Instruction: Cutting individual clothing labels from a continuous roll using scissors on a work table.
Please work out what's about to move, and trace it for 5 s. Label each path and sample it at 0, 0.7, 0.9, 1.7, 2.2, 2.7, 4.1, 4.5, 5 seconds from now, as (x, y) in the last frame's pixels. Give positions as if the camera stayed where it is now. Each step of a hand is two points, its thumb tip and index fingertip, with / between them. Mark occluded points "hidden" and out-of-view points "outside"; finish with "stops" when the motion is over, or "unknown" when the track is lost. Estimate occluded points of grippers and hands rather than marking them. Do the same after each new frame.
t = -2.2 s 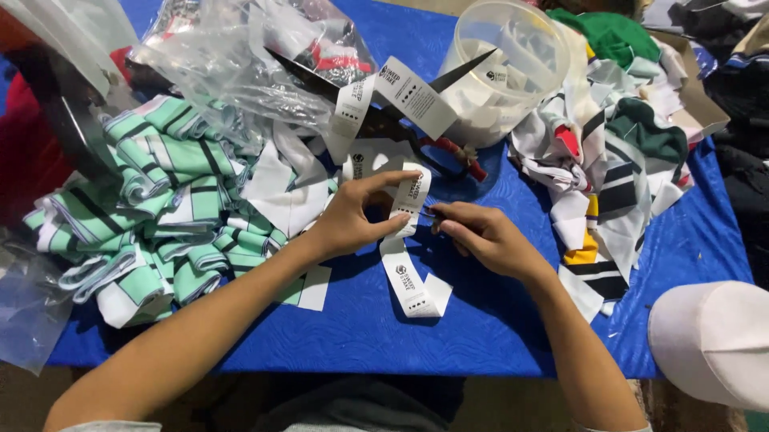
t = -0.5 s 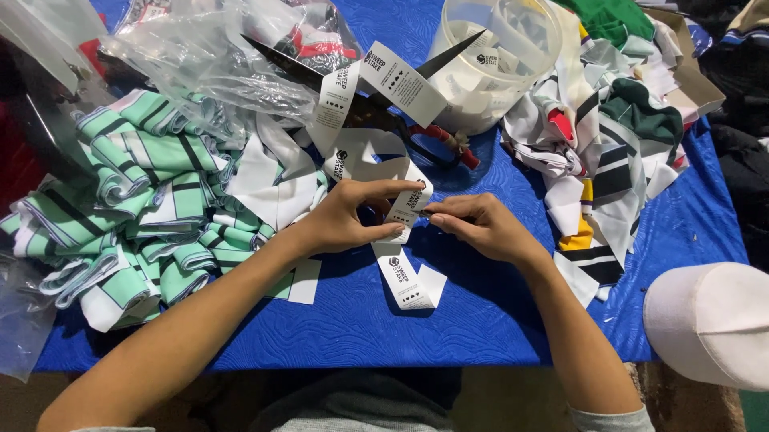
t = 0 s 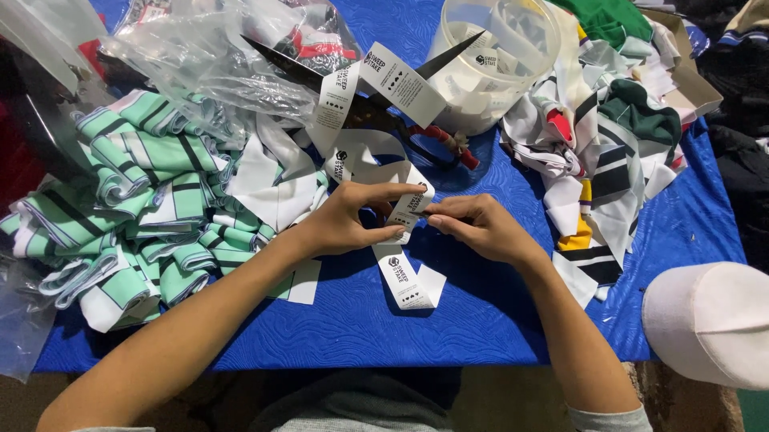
small thread snips: (422, 215) (423, 214) (424, 212) (458, 189) (473, 180) (464, 196) (423, 217) stops
long white printed label ribbon: (411, 200) (413, 200) (412, 195) (416, 186) (415, 182) (410, 182) (412, 188) stops
left hand: (401, 229)/(425, 184) (403, 232)/(426, 186) (406, 221)/(421, 179) (412, 225)/(418, 207) (410, 222)/(422, 192) (410, 225)/(421, 201) (404, 229)/(424, 204) stops
right hand: (431, 218)/(414, 205) (429, 218)/(413, 208) (429, 218)/(413, 204) (421, 197)/(424, 199) (446, 183)/(438, 190) (424, 200)/(425, 195) (428, 225)/(423, 215) stops

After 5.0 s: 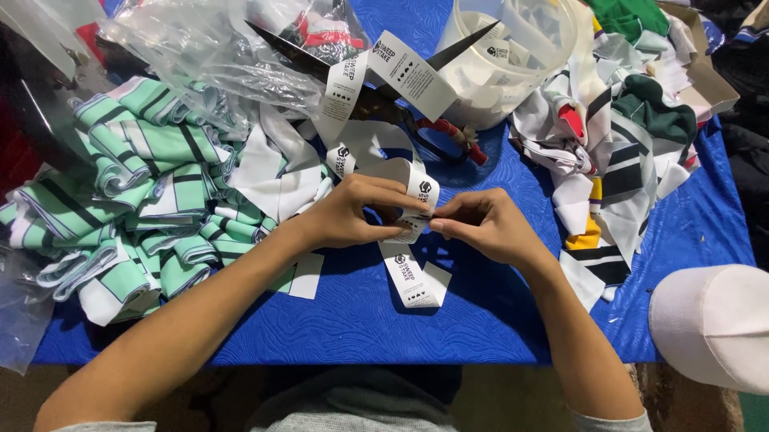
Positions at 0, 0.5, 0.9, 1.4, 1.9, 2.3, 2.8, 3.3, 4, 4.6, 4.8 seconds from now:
small thread snips: (427, 217) (426, 218) (424, 217) (424, 217) (423, 216) (422, 215) (421, 217) (419, 215) (440, 201) (456, 212) (458, 213)
long white printed label ribbon: (422, 188) (422, 190) (423, 190) (423, 190) (423, 190) (423, 189) (424, 189) (423, 187) (406, 162) (408, 156) (401, 158)
short white label strip: hidden hidden hidden hidden hidden hidden hidden hidden hidden (414, 241) (432, 208)
left hand: (411, 231)/(431, 205) (412, 233)/(433, 208) (410, 232)/(432, 208) (412, 231)/(433, 208) (412, 231)/(434, 208) (412, 231)/(434, 208) (413, 232)/(435, 208) (413, 229)/(435, 206) (407, 205)/(421, 167) (413, 198)/(420, 164) (414, 191)/(413, 187)
right hand: (431, 224)/(426, 215) (430, 224)/(426, 216) (430, 223)/(426, 215) (430, 222)/(425, 216) (428, 223)/(426, 219) (426, 222)/(425, 220) (425, 223)/(425, 222) (423, 221)/(427, 223) (444, 211)/(443, 201) (430, 201)/(433, 191) (467, 177)/(470, 173)

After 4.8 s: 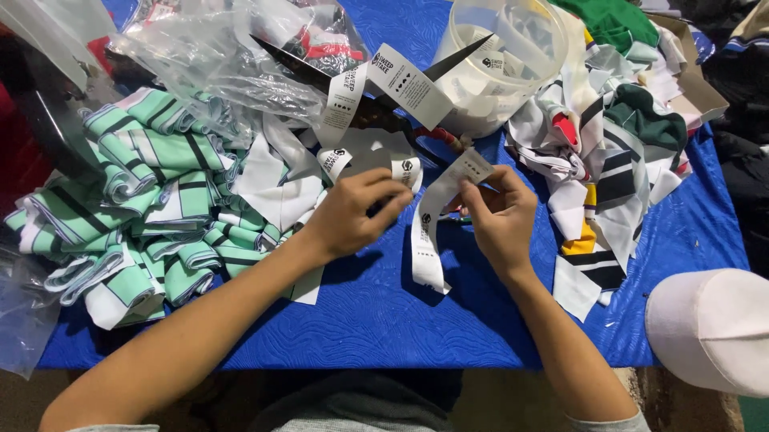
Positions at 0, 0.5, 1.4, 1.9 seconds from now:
long white printed label ribbon: (399, 166) (367, 149) stops
short white label strip: (430, 214) (406, 213) (420, 204) (433, 196)
left hand: (412, 198)/(411, 194) (395, 183)/(410, 175) (418, 217)/(419, 205) (405, 201)/(416, 179)
right hand: (464, 184)/(466, 180) (408, 230)/(410, 225) (424, 207)/(430, 201) (439, 194)/(446, 180)

